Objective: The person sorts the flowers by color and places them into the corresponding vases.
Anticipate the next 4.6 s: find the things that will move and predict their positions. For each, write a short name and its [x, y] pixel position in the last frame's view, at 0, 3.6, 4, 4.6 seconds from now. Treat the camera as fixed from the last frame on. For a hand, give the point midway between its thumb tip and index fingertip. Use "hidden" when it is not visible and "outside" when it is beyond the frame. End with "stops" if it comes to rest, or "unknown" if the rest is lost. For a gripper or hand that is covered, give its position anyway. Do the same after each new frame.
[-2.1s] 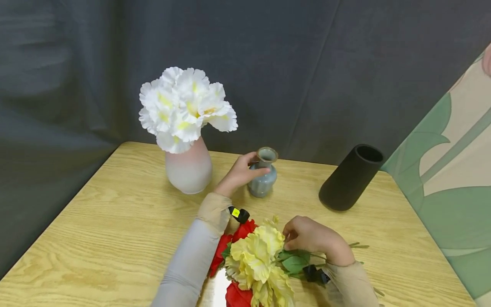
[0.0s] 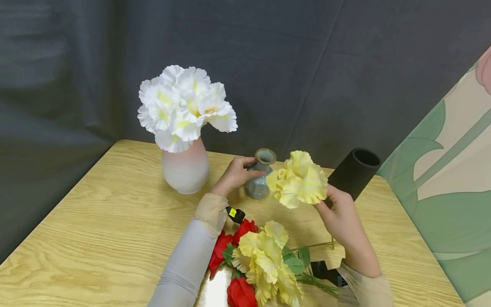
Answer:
yellow artificial flower: [298, 180] hidden hidden [294, 147]

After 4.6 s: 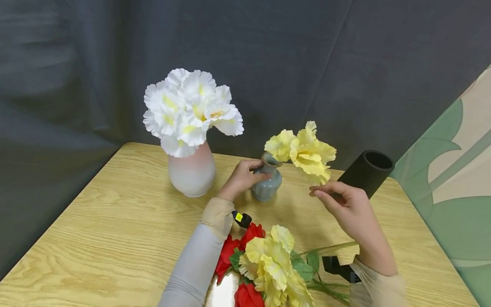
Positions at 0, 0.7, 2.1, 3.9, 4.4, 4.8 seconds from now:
yellow artificial flower: [269, 263] [269, 263] hidden hidden [379, 193] [399, 205]
right hand: [318, 194] [295, 261] unknown

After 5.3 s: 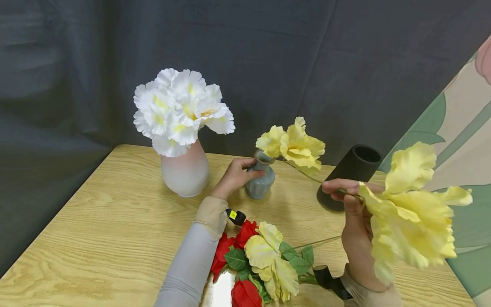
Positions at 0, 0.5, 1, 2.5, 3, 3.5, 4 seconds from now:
yellow artificial flower: [413, 213] [424, 233] [412, 226] [334, 193] [322, 169] [312, 150] [326, 139]
right hand: [353, 189] [355, 197] [348, 195] [309, 172] unknown

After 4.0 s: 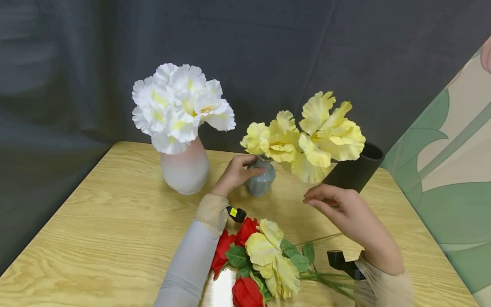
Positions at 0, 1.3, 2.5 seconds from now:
right hand: [311, 201] [290, 254] [296, 244]

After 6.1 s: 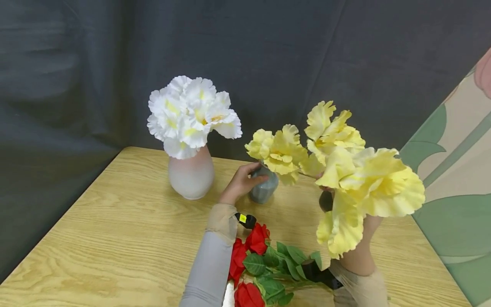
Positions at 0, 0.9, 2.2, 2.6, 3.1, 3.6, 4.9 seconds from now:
left hand: [272, 170] [274, 171] [266, 163] [265, 171] [309, 186] [334, 174] [355, 178]

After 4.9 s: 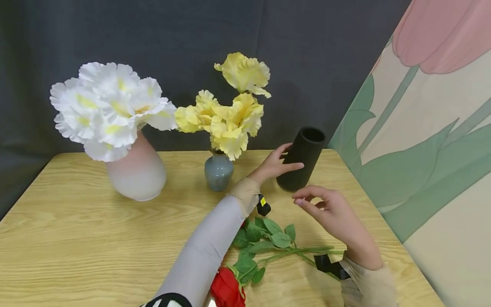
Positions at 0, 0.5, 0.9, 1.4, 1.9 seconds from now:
red artificial rose: [227, 288] [227, 288] [227, 288] [231, 290] [240, 276]
right hand: [300, 200] [273, 226] [260, 258] [266, 274] [274, 257]

